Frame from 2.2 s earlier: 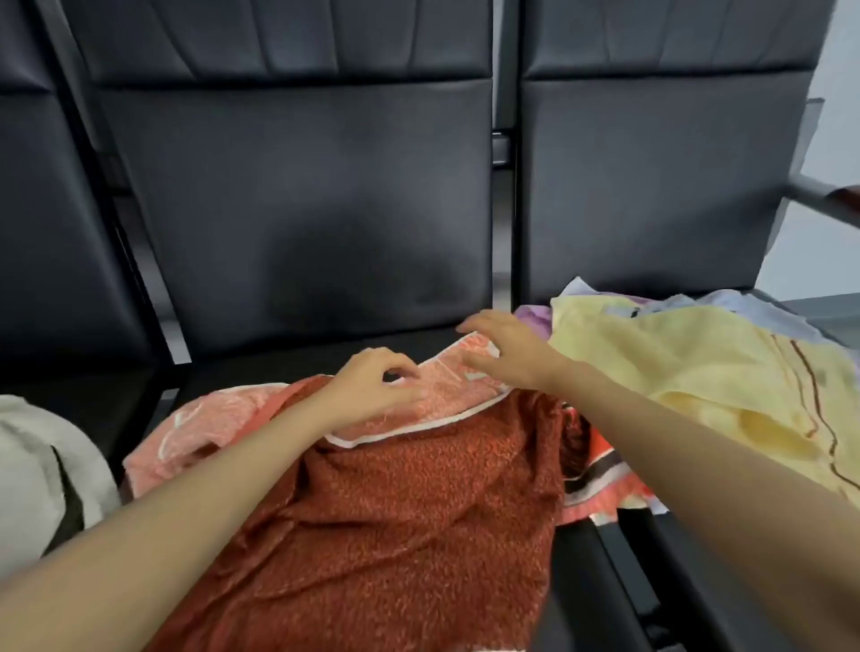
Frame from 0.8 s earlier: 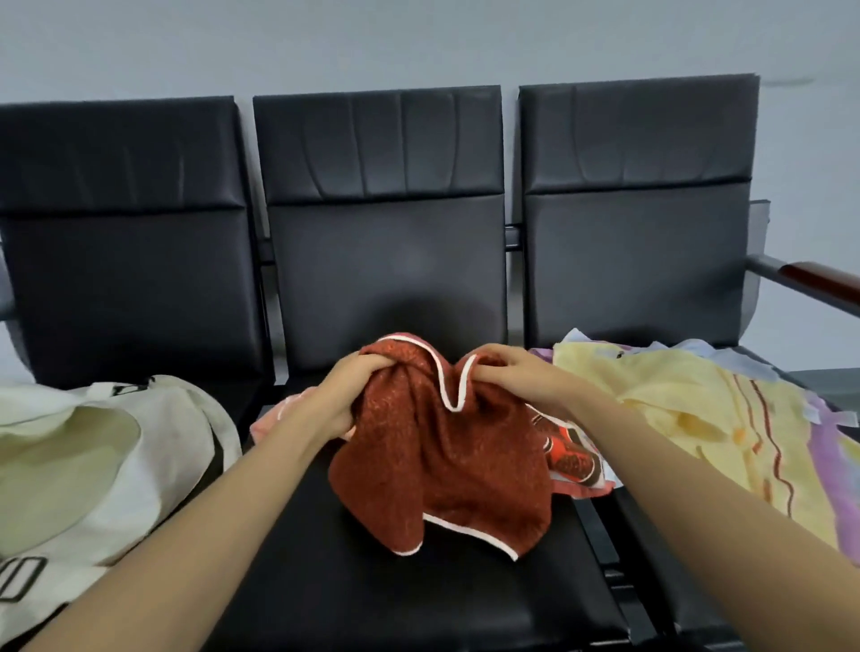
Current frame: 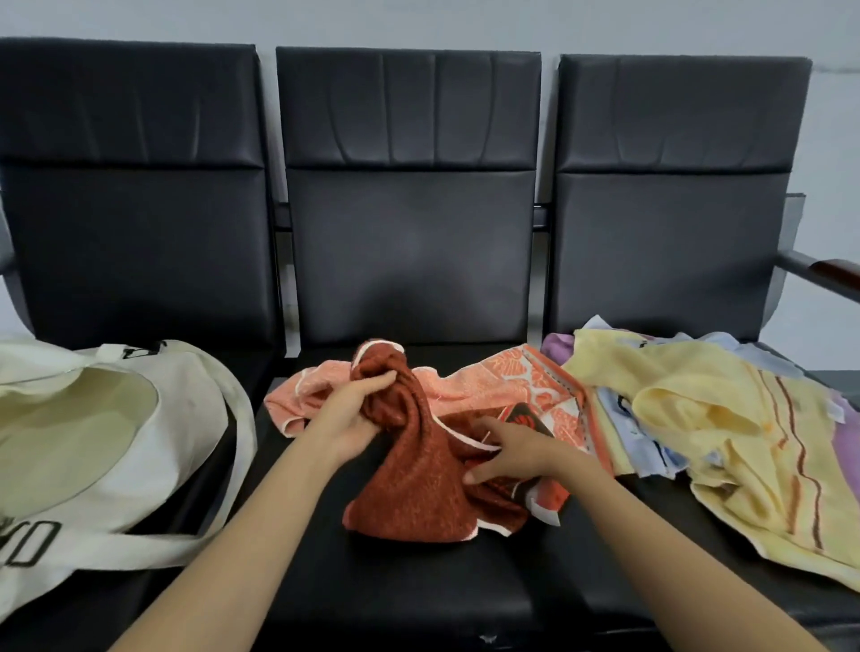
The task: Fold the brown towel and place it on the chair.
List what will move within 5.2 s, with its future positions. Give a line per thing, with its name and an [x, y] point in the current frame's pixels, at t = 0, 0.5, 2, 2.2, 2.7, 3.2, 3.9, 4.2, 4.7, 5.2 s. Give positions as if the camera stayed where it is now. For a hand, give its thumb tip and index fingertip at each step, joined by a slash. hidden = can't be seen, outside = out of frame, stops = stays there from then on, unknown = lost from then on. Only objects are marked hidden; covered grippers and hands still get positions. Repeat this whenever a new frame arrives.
brown towel with leaf border: [423, 457] [436, 442] [442, 396] [434, 427] [432, 432] [432, 425] [448, 396] [453, 392] [453, 402] [457, 340]
left hand: [401, 378]/[406, 373] [429, 435]/[423, 383] [368, 344]/[372, 349] [356, 418]/[343, 384] [442, 515]/[432, 482] [466, 489]/[432, 449] [436, 396]/[438, 390] [453, 433]/[441, 415] [431, 432]/[434, 411] [435, 344]/[431, 338]
right hand: [462, 476]/[472, 423] [460, 420]/[465, 411] [537, 394]/[519, 381] [524, 443]/[508, 422] [498, 506]/[476, 469] [490, 417]/[485, 416] [499, 418]/[480, 398] [492, 380]/[480, 380] [478, 458]/[479, 425] [502, 340]/[486, 338]

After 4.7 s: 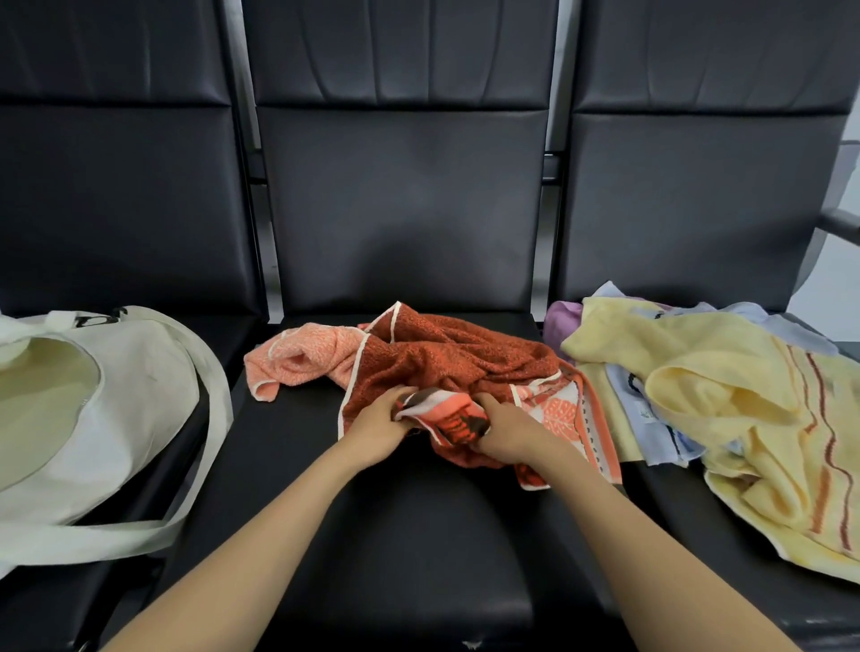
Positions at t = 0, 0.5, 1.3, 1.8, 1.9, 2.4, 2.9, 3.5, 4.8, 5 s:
brown towel with leaf border: [443, 380] [449, 313] [442, 375] [444, 391] [446, 395] [445, 395] [443, 405] [441, 399] [450, 319] [446, 359]
left hand: [418, 413]/[423, 389] [424, 315]/[421, 308] [375, 447]/[362, 426] [401, 467]/[394, 441] [399, 465]/[394, 436] [435, 463]/[413, 398] [398, 456]/[388, 436] [424, 440]/[408, 388] [357, 265]/[375, 223] [341, 298]/[355, 267]
right hand: [469, 441]/[473, 404] [501, 311]/[483, 307] [484, 454]/[473, 405] [484, 465]/[488, 440] [482, 461]/[485, 439] [471, 445]/[487, 407] [487, 456]/[491, 437] [469, 430]/[486, 388] [538, 257]/[539, 234] [549, 304]/[540, 281]

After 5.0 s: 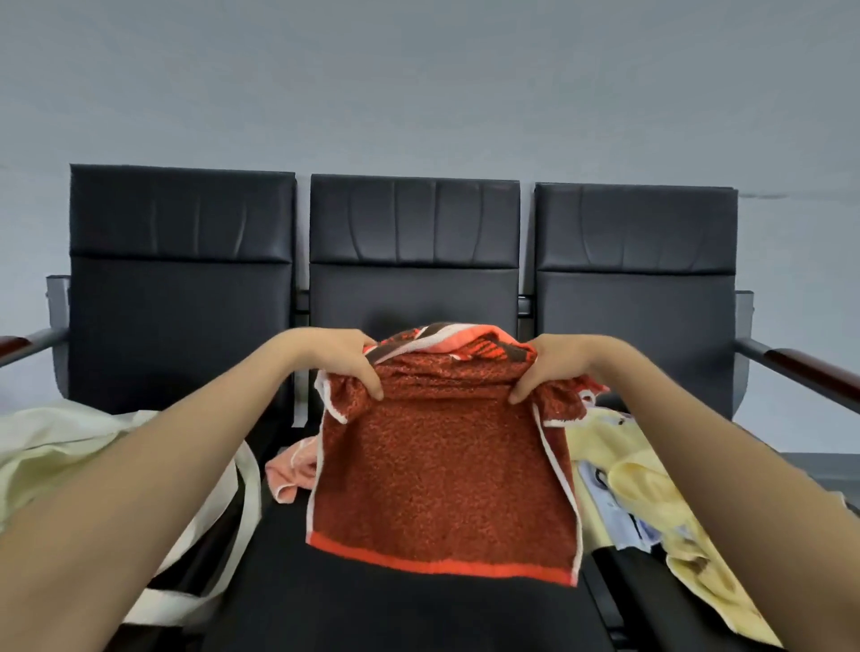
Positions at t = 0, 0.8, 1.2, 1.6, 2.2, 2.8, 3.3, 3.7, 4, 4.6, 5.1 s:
brown towel with leaf border: [447, 444] [434, 519] [437, 525] [437, 522] [432, 529] [438, 531] [437, 538] [435, 523] [434, 518] [435, 529] [440, 494]
left hand: [380, 400]/[388, 380] [395, 561]/[380, 510] [404, 502]/[408, 498] [424, 504]/[420, 497] [355, 440]/[353, 447] [358, 436]/[355, 429] [409, 450]/[406, 437] [404, 437]/[405, 438] [396, 452]/[386, 443] [381, 473]/[376, 473] [359, 409]/[352, 407]
right hand: [514, 406]/[510, 391] [473, 563]/[484, 532] [474, 502]/[486, 518] [465, 492]/[465, 497] [499, 482]/[504, 477] [487, 439]/[491, 441] [481, 464]/[475, 442] [475, 461]/[460, 436] [485, 451]/[480, 436] [500, 478]/[494, 474] [519, 406]/[532, 399]

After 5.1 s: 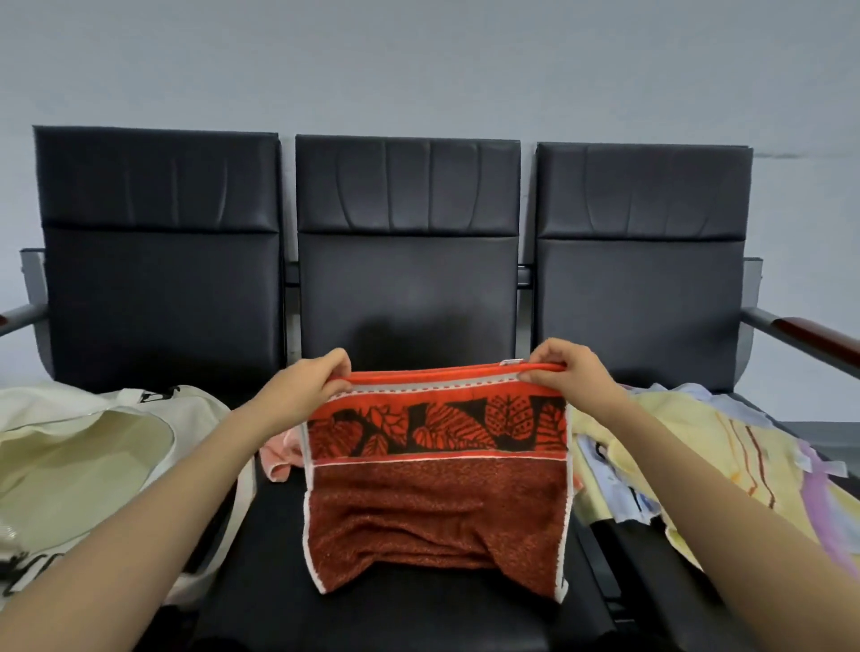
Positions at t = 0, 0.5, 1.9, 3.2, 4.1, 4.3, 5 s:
brown towel with leaf border: [437, 470] [428, 385] [430, 428] [433, 491] [437, 483] [459, 481] [487, 482]
left hand: [351, 384]/[343, 383] [329, 273]/[325, 260] [309, 373]/[314, 387] [343, 447]/[342, 458] [369, 437]/[372, 431] [401, 419]/[398, 421] [497, 424]/[491, 422]
right hand: [519, 380]/[532, 372] [564, 326]/[561, 318] [556, 360]/[555, 372] [520, 426]/[523, 424] [414, 500]/[407, 464] [417, 504]/[413, 467] [522, 451]/[512, 476]

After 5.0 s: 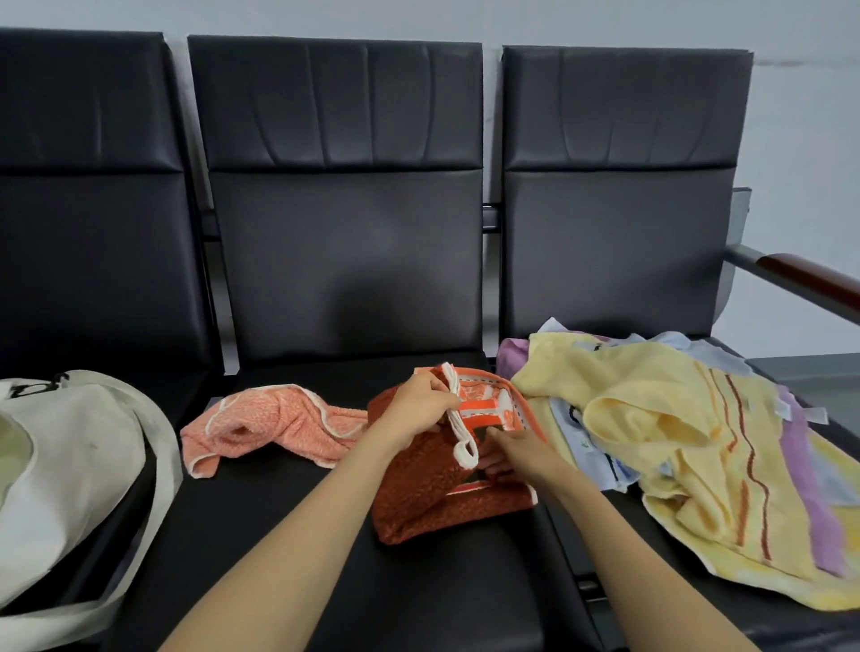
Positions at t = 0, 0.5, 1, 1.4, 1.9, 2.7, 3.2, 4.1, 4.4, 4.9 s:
brown towel with leaf border: [447, 464] [460, 468] [461, 462] [461, 465] [463, 455] [362, 444] [376, 444] [370, 433] [371, 433] [381, 438]
left hand: [458, 398]/[451, 396] [459, 414]/[472, 415] [454, 460]/[443, 426] [452, 462]/[444, 427] [452, 440]/[439, 427] [329, 403]/[293, 371] [361, 481]/[349, 387] [342, 410]/[334, 397] [329, 401]/[330, 391] [361, 436]/[369, 405]
right hand: [487, 425]/[476, 454] [481, 442]/[482, 448] [500, 450]/[517, 414] [479, 457]/[478, 415] [472, 432]/[479, 410] [409, 429]/[395, 392] [418, 472]/[415, 399] [427, 400]/[433, 382] [407, 424]/[416, 396] [426, 405]/[461, 372]

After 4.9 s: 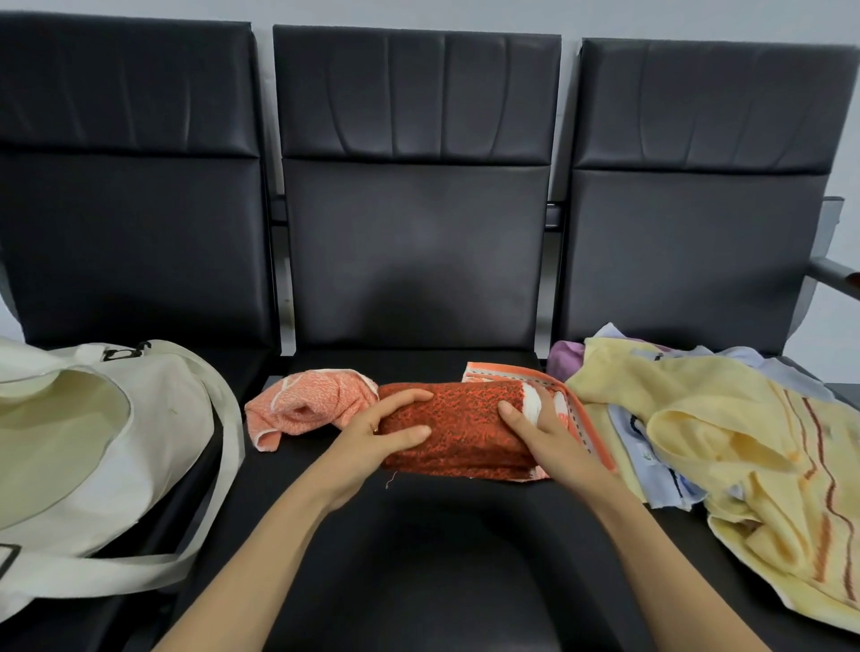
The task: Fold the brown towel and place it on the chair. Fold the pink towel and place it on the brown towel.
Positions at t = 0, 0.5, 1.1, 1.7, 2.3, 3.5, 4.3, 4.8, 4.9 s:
brown towel with leaf border: [458, 430] [438, 399] [349, 331] [341, 345] [343, 338] [343, 349] stops
pink towel with patterned border: [329, 401] [329, 401] [329, 401] [329, 401] [329, 401] [443, 438] [431, 463] [426, 457] [432, 451]
left hand: [431, 426]/[438, 396] [405, 423]/[419, 378] [319, 344]/[335, 318] [297, 357]/[321, 343] [313, 336]/[329, 322] [417, 433]/[429, 444] [426, 465]/[416, 435] [402, 408]/[401, 415] [363, 392]/[366, 400]
right hand: [493, 401]/[524, 371] [481, 414]/[465, 393] [383, 342]/[372, 332] [392, 362]/[365, 344] [394, 330]/[386, 320] [493, 412]/[474, 365] [459, 425]/[479, 429] [436, 438]/[441, 421] [454, 413]/[469, 401]

